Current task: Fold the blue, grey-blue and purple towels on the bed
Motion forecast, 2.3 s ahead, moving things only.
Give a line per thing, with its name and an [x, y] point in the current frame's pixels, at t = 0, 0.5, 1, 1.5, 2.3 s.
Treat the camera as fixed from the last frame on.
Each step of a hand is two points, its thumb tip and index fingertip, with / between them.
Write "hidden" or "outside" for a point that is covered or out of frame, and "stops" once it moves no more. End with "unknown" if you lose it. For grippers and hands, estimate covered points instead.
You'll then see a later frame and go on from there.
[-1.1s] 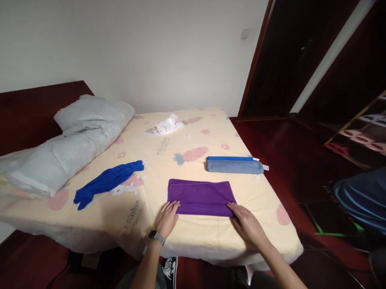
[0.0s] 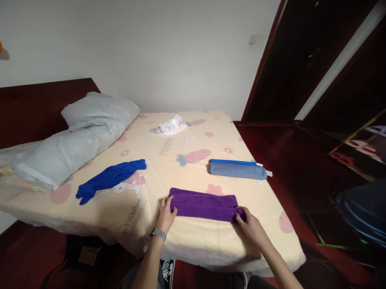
purple towel: [203, 206] [204, 204] [203, 205] [207, 211] [225, 198]
left hand: [172, 206]/[174, 196] [199, 221]/[206, 211] [174, 213]/[180, 207] [175, 203]/[173, 202] [191, 191]/[184, 187]
right hand: [237, 213]/[236, 209] [224, 220]/[218, 208] [234, 218]/[228, 209] [239, 213]/[239, 211] [265, 199]/[264, 199]

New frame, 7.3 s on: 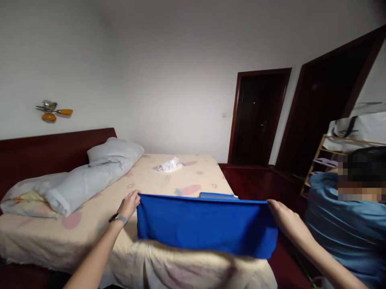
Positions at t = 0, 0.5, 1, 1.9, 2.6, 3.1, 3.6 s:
blue towel: [206, 225] [200, 216] [202, 236] [205, 241] [208, 235] [206, 234] [177, 233]
left hand: [138, 196]/[141, 196] [146, 227]/[149, 225] [143, 251]/[145, 249] [160, 203]/[159, 205] [247, 258]/[245, 252] [248, 251]/[251, 247] [148, 239]/[147, 241]
right hand: [270, 207]/[265, 202] [257, 241]/[251, 239] [264, 267]/[260, 265] [242, 210]/[246, 218] [244, 210]/[245, 214] unknown

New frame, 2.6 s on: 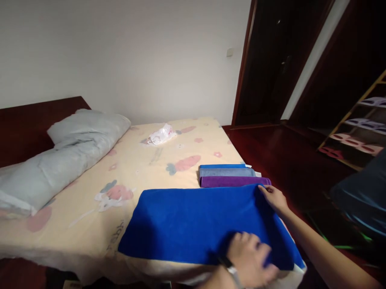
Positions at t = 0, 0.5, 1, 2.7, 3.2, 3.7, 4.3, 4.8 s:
blue towel: [208, 224] [206, 227] [163, 232] outside [195, 288] outside [191, 226] [189, 230]
left hand: [269, 263]/[264, 251] [273, 256]/[277, 249] [121, 247]/[124, 246] outside outside [100, 238]/[101, 230] [158, 243]/[154, 245] [155, 260]/[155, 258]

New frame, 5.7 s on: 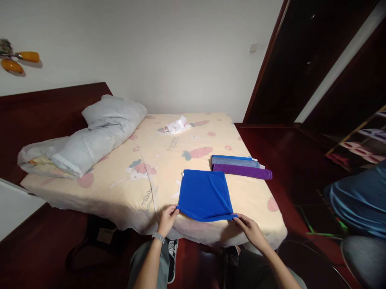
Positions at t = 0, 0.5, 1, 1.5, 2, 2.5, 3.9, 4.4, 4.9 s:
left hand: [179, 208]/[179, 210] [181, 207]/[179, 211] [180, 207]/[180, 206] [198, 220]/[200, 208] [192, 219]/[196, 207] [177, 216]/[186, 206] [191, 211]/[193, 204] [179, 216]/[186, 206] [179, 207]/[182, 201]
right hand: [235, 217]/[231, 217] [232, 214]/[234, 222] [231, 213]/[232, 215] [215, 223]/[209, 211] [222, 226]/[218, 210] [231, 222]/[225, 210] [221, 206]/[218, 198] [229, 223]/[222, 211] [233, 212]/[228, 208]

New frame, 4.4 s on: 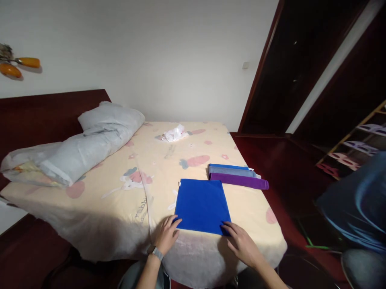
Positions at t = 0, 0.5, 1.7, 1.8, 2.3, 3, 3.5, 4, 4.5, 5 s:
blue towel: [202, 206] [203, 202] [202, 200] [202, 199] [202, 199] [203, 197] [203, 195] [204, 200] stops
left hand: [175, 230]/[183, 219] [176, 219]/[179, 213] [178, 208]/[181, 206] [190, 215]/[194, 209] [193, 221]/[197, 209] [179, 209]/[183, 205] [180, 200]/[179, 200] [181, 205]/[179, 202] [181, 208]/[183, 203] [201, 221]/[203, 206]
right hand: [228, 238]/[221, 224] [232, 226]/[226, 220] [230, 216]/[229, 214] [224, 217]/[221, 211] [218, 225]/[215, 212] [229, 215]/[226, 208] [229, 211]/[228, 209] [229, 209]/[228, 208] [229, 211]/[229, 208] [210, 221]/[208, 206]

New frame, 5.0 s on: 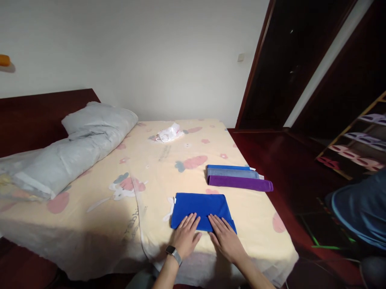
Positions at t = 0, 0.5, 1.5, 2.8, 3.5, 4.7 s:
blue towel: [202, 210] [202, 211] [204, 216] [203, 204] [203, 202] [232, 167]
left hand: [201, 235]/[202, 217] [175, 229]/[184, 214] [176, 212]/[175, 208] [180, 200]/[178, 200] [183, 197]/[179, 204] [213, 165]/[212, 163]
right hand: [211, 234]/[207, 217] [231, 233]/[223, 217] [229, 220]/[230, 211] [227, 205]/[229, 212] [226, 198]/[229, 198] [250, 167]/[253, 167]

